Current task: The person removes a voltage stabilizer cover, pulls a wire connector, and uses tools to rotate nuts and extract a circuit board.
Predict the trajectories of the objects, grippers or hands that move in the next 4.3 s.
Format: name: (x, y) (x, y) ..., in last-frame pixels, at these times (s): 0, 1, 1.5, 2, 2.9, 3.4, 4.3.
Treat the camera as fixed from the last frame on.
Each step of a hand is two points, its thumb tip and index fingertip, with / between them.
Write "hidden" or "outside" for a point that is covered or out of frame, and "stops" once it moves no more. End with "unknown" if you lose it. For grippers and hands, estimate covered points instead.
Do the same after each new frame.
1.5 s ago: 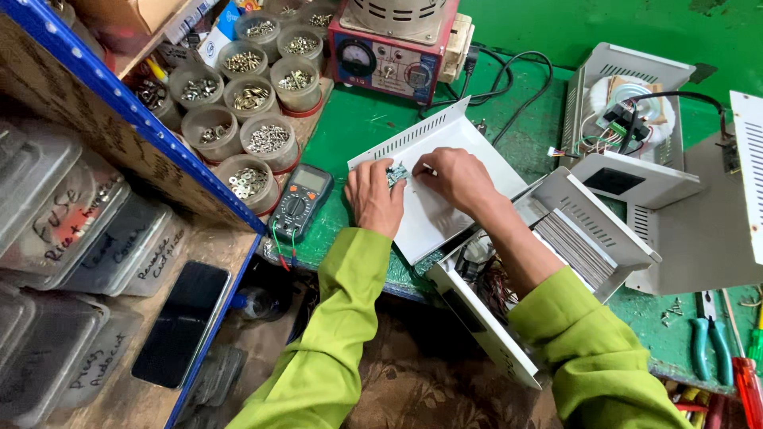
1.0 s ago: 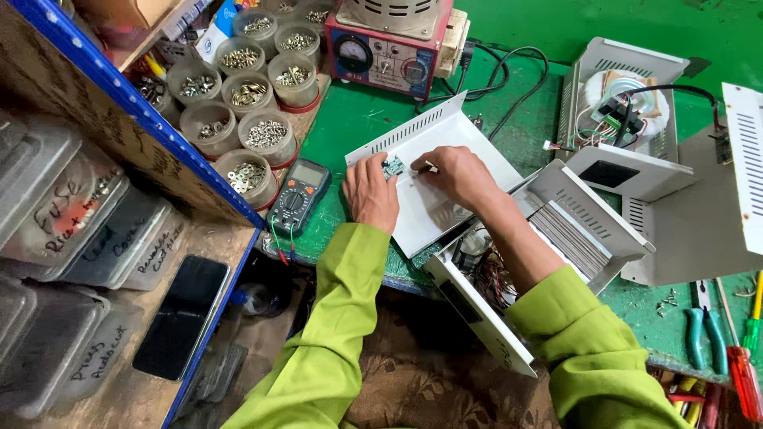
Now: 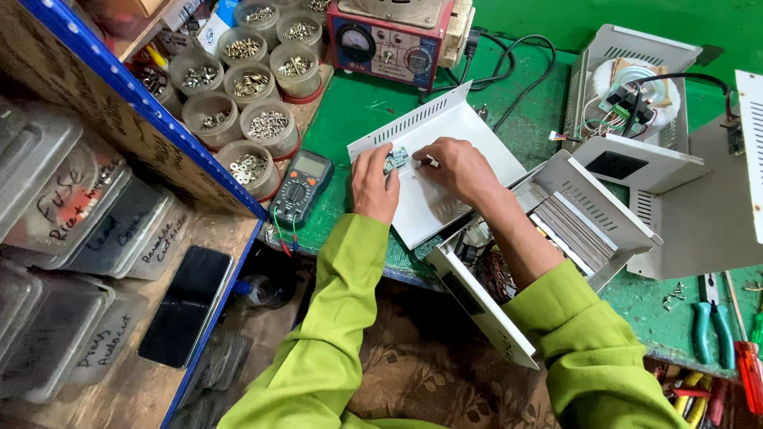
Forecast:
small green circuit board: (396, 158) (388, 151) (372, 143) (374, 145) (342, 197) (356, 220) (355, 203)
left hand: (395, 169)/(390, 145) (389, 162)/(381, 137) (375, 153)/(361, 129) (380, 156)/(362, 135) (358, 195)/(347, 188) (364, 190)/(355, 183) (371, 180)/(364, 171)
right hand: (425, 169)/(419, 161) (422, 172)/(413, 153) (425, 154)/(418, 140) (454, 138)/(456, 128) (431, 172)/(427, 159) (416, 177)/(419, 172) (389, 169)/(397, 164)

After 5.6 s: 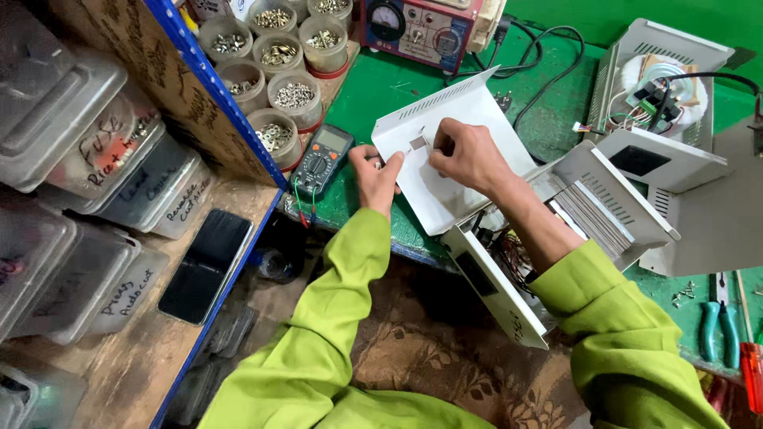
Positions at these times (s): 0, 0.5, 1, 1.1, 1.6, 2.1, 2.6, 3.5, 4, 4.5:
left hand: (399, 154)/(375, 149) (405, 152)/(411, 143) stops
right hand: (434, 155)/(438, 152) (433, 157)/(433, 147) (423, 145)/(421, 141) (421, 146)/(420, 141) (419, 154)/(420, 144) (419, 153)/(418, 146) (413, 149)/(423, 148) (414, 141)/(431, 149) (443, 150)/(429, 130) (446, 154)/(423, 127)

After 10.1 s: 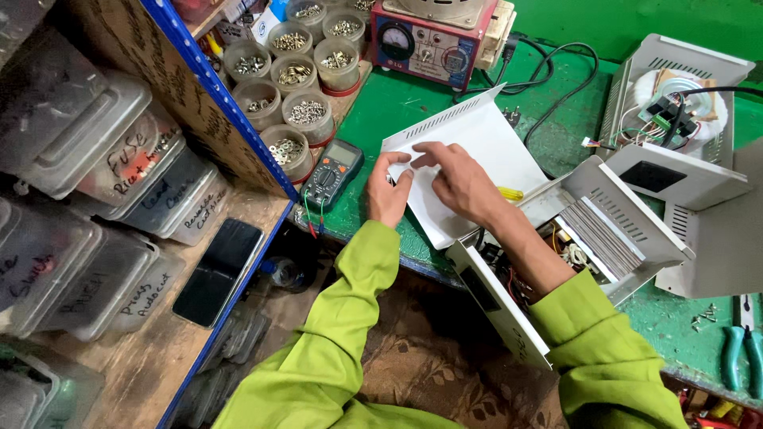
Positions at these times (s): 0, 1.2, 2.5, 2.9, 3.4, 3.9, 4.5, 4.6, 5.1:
left hand: (409, 171)/(407, 156) (407, 170)/(406, 154) (402, 170)/(398, 148) (384, 165)/(375, 157) (415, 161)/(410, 144) stops
right hand: (439, 177)/(418, 150) (426, 173)/(422, 160) (455, 161)/(449, 156) (451, 169)/(452, 167) (448, 151)/(445, 141) (441, 143)/(435, 135) (436, 143)/(430, 136) (434, 143)/(429, 137) (436, 146)/(429, 142)

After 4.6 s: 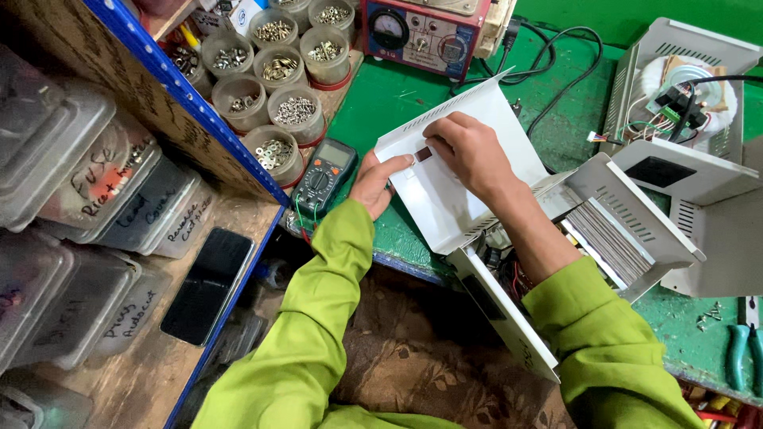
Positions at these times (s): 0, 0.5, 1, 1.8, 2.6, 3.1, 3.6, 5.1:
right hand: (432, 139)/(427, 133) (435, 143)/(428, 139) (444, 131)/(434, 126) (433, 141)/(429, 133) (429, 125)/(443, 145) (458, 140)/(436, 140) (458, 144)/(434, 130) (456, 146)/(434, 135)

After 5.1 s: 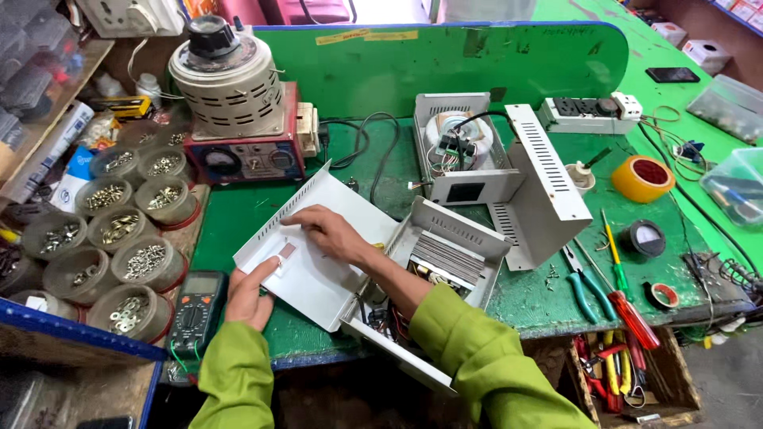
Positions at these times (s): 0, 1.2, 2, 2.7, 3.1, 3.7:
left hand: (282, 260)/(267, 242) (284, 259)/(271, 241) (284, 258)/(269, 247) (278, 260)/(268, 245) (277, 258)/(267, 245) (242, 271)/(230, 254)
right hand: (310, 232)/(287, 230) (315, 232)/(300, 243) (314, 234)/(299, 237) (312, 233)/(294, 241) (310, 233)/(296, 241) (341, 230)/(331, 231)

